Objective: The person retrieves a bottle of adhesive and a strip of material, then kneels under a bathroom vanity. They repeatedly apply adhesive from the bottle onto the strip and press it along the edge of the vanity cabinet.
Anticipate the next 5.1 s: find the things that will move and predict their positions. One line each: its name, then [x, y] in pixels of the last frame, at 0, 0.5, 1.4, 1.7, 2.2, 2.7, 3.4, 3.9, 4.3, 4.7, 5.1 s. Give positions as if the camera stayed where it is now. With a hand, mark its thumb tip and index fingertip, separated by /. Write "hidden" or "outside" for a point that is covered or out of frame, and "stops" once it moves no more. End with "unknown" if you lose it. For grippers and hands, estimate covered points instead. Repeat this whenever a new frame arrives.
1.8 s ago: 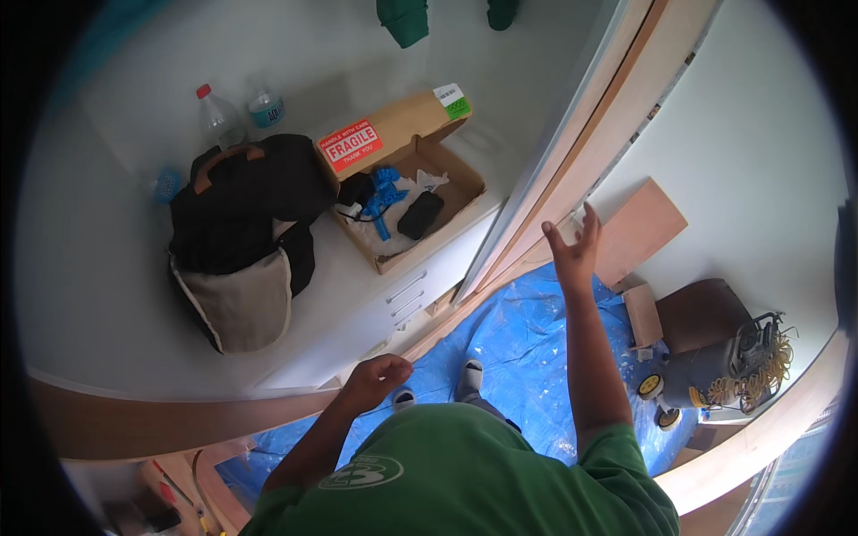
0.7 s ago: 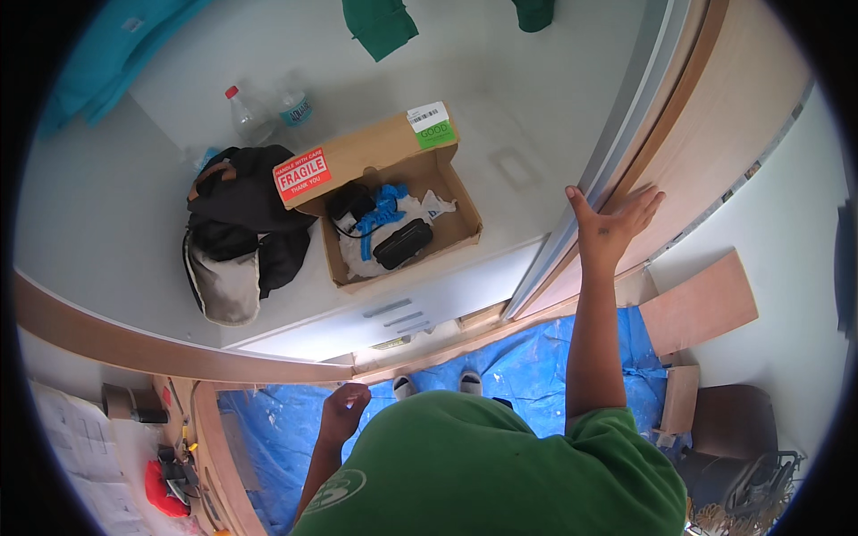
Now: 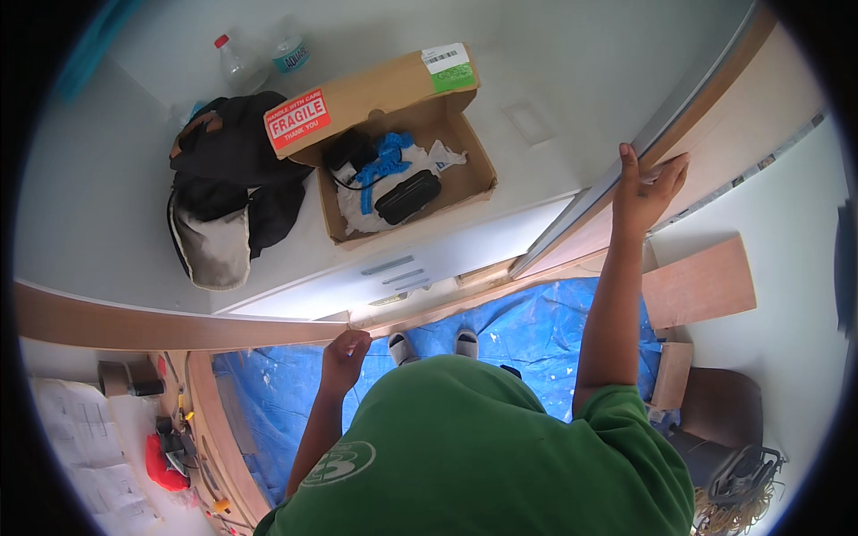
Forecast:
wooden sliding wardrobe door: [660, 145] [640, 155] [649, 157] [643, 165] [643, 163] [642, 163] [643, 160] [675, 134] stops
white drawer: [386, 260] [386, 260] [390, 272] [389, 273] [393, 307] [388, 307] [388, 307] [388, 307] [388, 307] [393, 302] [393, 292]
red-handled scissors: hidden hidden hidden hidden [351, 299] [359, 308] [364, 301] [353, 294] [440, 308] [506, 261] [542, 233]
left hand: [366, 339]/[366, 338] [374, 275]/[383, 269] [395, 297]/[391, 283] [396, 306]/[393, 289] [411, 352]/[428, 342] [365, 320]/[361, 319] [358, 309]/[353, 306] [350, 300]/[344, 295] [425, 315]/[420, 301] [420, 354]/[402, 321] [410, 320]/[387, 292]
right hand: [620, 146]/[686, 155] [626, 150]/[687, 155] [627, 150]/[692, 154] [631, 152]/[692, 153] [638, 154]/[689, 150] [630, 149]/[681, 146] [632, 154]/[692, 154] [624, 207]/[650, 189] [430, 340]/[419, 298] [516, 261]/[502, 247] [555, 234]/[537, 218]

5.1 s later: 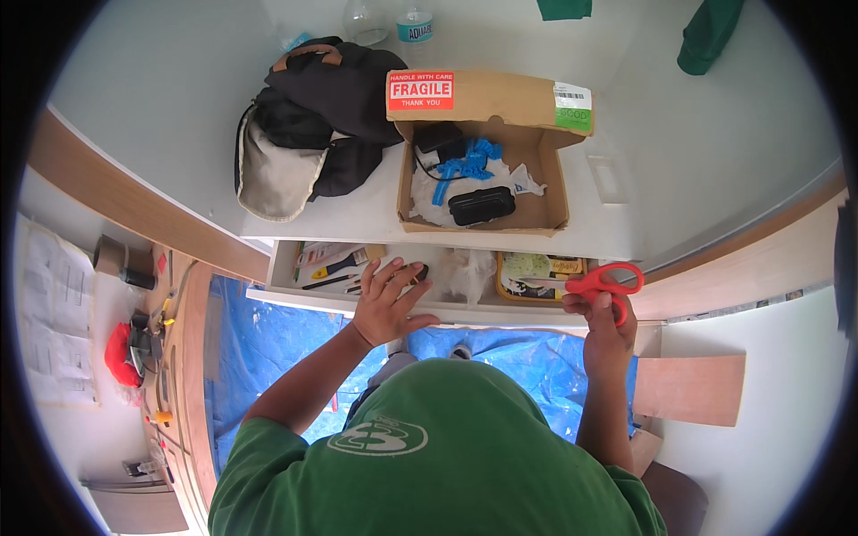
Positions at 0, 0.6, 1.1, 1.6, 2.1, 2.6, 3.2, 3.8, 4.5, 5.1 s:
wooden sliding wardrobe door: [737, 237] [737, 237] [737, 237] [737, 237] [737, 237] [820, 182] [823, 158] [722, 148] [466, 235] hidden
white drawer: [440, 287] [462, 263] [493, 292] [493, 292] [493, 292] [493, 292] [493, 292] [493, 292] [493, 292] hidden
red-handled scissors: [590, 285] [578, 317] [638, 296] [628, 293] [555, 340] hidden hidden hidden hidden hidden
left hand: [435, 319]/[426, 285] [445, 308]/[450, 290] [427, 315]/[428, 302] [419, 322]/[420, 311] [701, 236]/[692, 211] [722, 242]/[702, 213] [699, 230]/[681, 211] [589, 205]/[558, 189] [392, 169]/[381, 162] unknown
right hand: [605, 291]/[591, 271] [583, 319]/[581, 297] [641, 290]/[649, 272] [630, 294]/[649, 269] [549, 354]/[558, 331] [536, 406]/[535, 402] [554, 375]/[552, 371] [528, 326]/[525, 323] [460, 318]/[459, 318] [406, 356]/[408, 355]

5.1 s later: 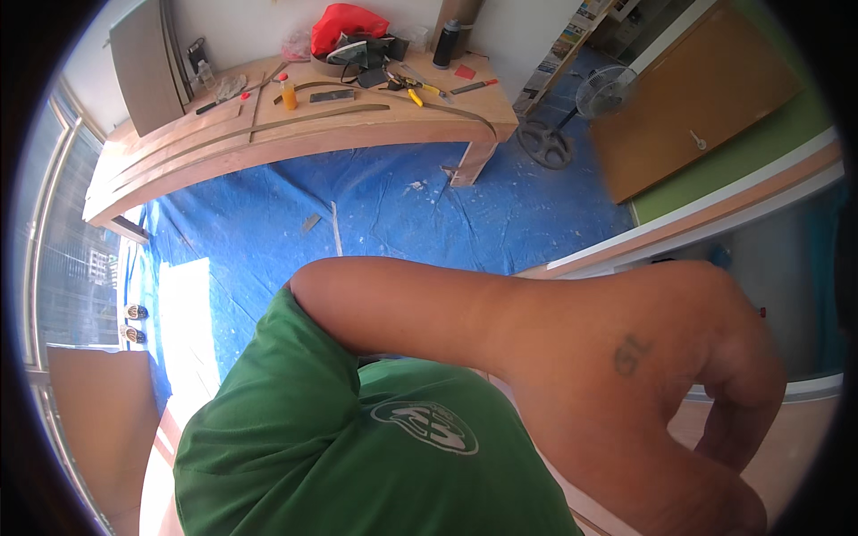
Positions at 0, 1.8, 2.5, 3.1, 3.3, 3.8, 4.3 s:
red-handled scissors: hidden hidden hidden hidden hidden [350, 48] [416, 114]
short brown edging strip: [279, 70] [279, 70] [272, 76] [254, 76] [258, 61] [342, 54] [400, 126]
left hand: [714, 465]/[709, 453] [285, 135]/[286, 143] [256, 107]/[256, 107] [251, 104]/[252, 108] [255, 92]/[255, 94] [324, 69]/[329, 60] [291, 107]/[284, 110]
right hand: [506, 414]/[504, 413] [445, 204]/[446, 208] [419, 186]/[420, 190] [422, 171]/[424, 174] [416, 153]/[419, 154] [356, 29]/[352, 40] [414, 106]/[412, 119]

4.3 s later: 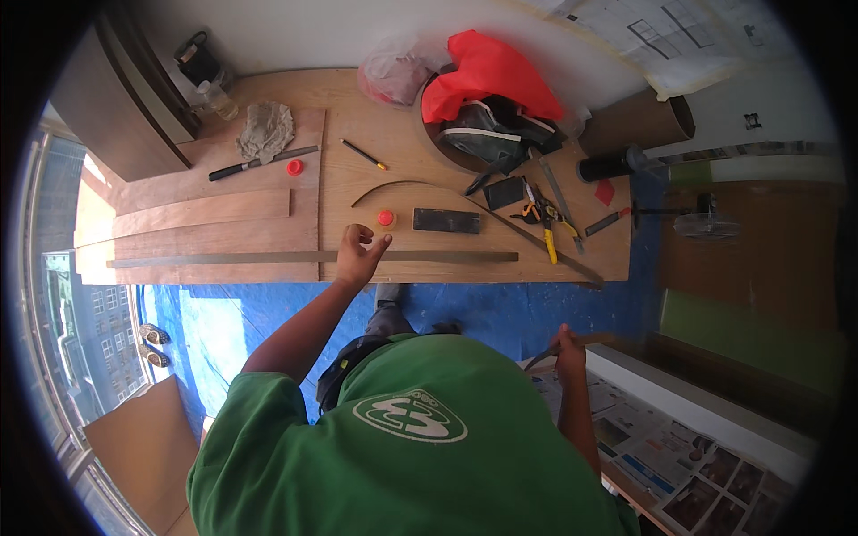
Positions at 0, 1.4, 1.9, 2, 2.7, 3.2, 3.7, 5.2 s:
red-handled scissors: [560, 343] [511, 285] [561, 360] [558, 373] [546, 384] [552, 372] [549, 377] hidden
small amber adhesive bottle with red cap: [385, 220] [475, 309] [528, 356] [528, 369] [518, 379] [523, 369] [521, 374] [559, 382]
short brown edging strip: [540, 356] [521, 311] [567, 363] [566, 376] [555, 387] [560, 373] [559, 381] [607, 392]
long brown edging strip: [315, 256] [315, 256] [326, 255] [326, 256] [325, 229] [321, 208] [347, 202] [652, 375]
left hand: [388, 243]/[372, 234] [472, 322]/[476, 285] [320, 265]/[322, 249] [318, 264]/[322, 249] [307, 234]/[300, 231] [313, 214]/[311, 203] [340, 212]/[345, 189] [630, 382]/[636, 357]
right hand: [562, 326]/[553, 342] [490, 313]/[497, 297] [542, 365]/[545, 365] [540, 377]/[543, 378] [529, 386]/[530, 389] [535, 373]/[536, 377] [535, 380]/[536, 381] [569, 387]/[567, 386]

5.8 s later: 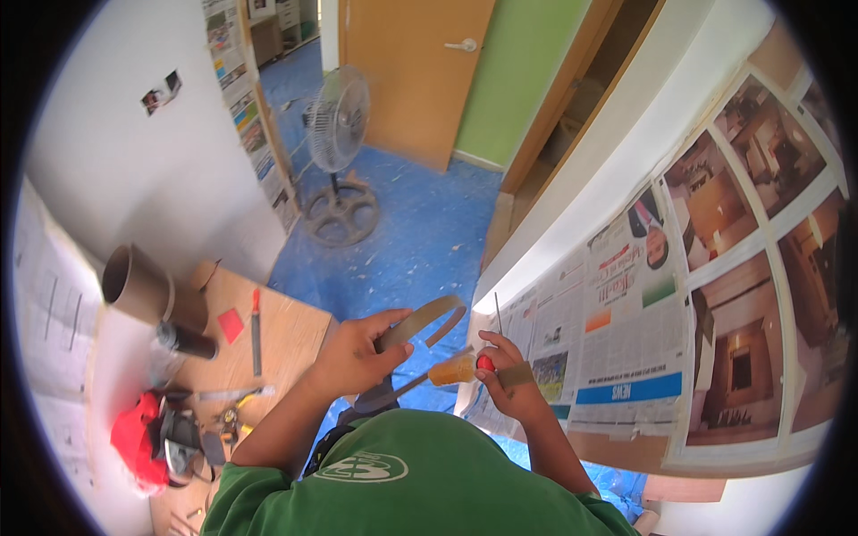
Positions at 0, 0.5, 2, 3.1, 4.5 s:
small amber adhesive bottle with red cap: [456, 370] [463, 224] [552, 111] [619, 141] [651, 192]
short brown edging strip: [515, 375] [511, 235] [568, 117] [633, 149] [648, 185]
long brown edging strip: [413, 324] [452, 227] [532, 121] [600, 151] [665, 259]
left hand: [411, 348]/[408, 315] [442, 208]/[448, 194] [498, 105]/[498, 104] [577, 120]/[580, 122] [703, 235]/[702, 242]
right hand: [479, 371]/[482, 355] [480, 224]/[485, 220] [558, 108]/[564, 116] [625, 141]/[627, 148] [652, 190]/[651, 195]

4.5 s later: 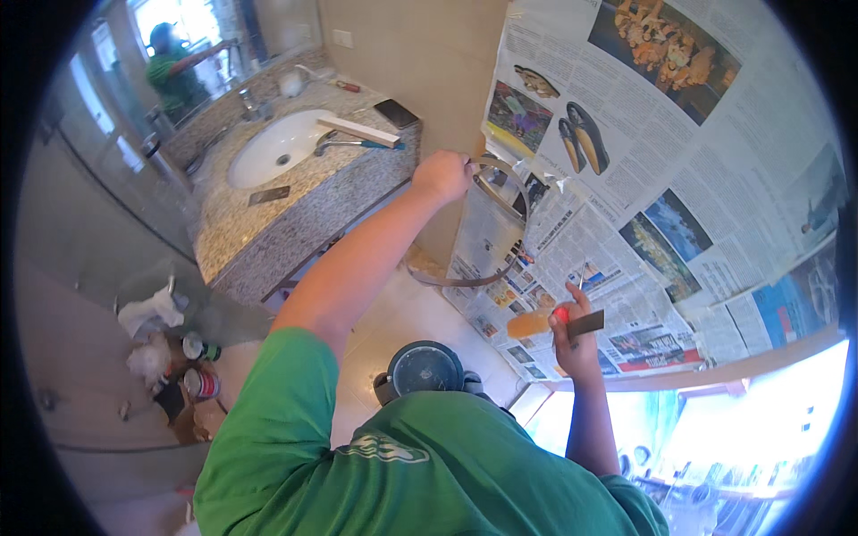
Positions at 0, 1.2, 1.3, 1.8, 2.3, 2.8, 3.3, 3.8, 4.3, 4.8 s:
red-handled scissors: hidden [564, 402] [564, 401] [554, 394] [529, 347] [491, 344] [458, 330] hidden hidden hidden
small amber adhesive bottle with red cap: [534, 322] [531, 421] [532, 421] [532, 410] [505, 380] [464, 359] [430, 352] [408, 316] [386, 274] [395, 269]
short brown edging strip: [585, 324] [561, 411] [561, 410] [552, 401] [534, 358] [509, 344] [469, 331] [434, 289] [408, 242] [429, 228]
long brown edging strip: [520, 228] [442, 252] [442, 252] [470, 262] stops
left hand: [470, 167]/[463, 167] [435, 182]/[435, 153] [426, 188]/[424, 160] [343, 467]/[330, 467] [336, 432]/[329, 430] [302, 462]/[302, 463] [312, 474]/[312, 474] [337, 470]/[335, 470] [388, 488]/[404, 481] [371, 481]/[388, 475]
right hand: [554, 318]/[557, 313] [544, 412]/[548, 414] [545, 412]/[548, 414] [534, 406]/[539, 399] [517, 368]/[521, 359] [482, 348]/[487, 343] [443, 337]/[452, 332] [417, 301]/[417, 292] [392, 259]/[387, 251] [406, 247]/[403, 243]

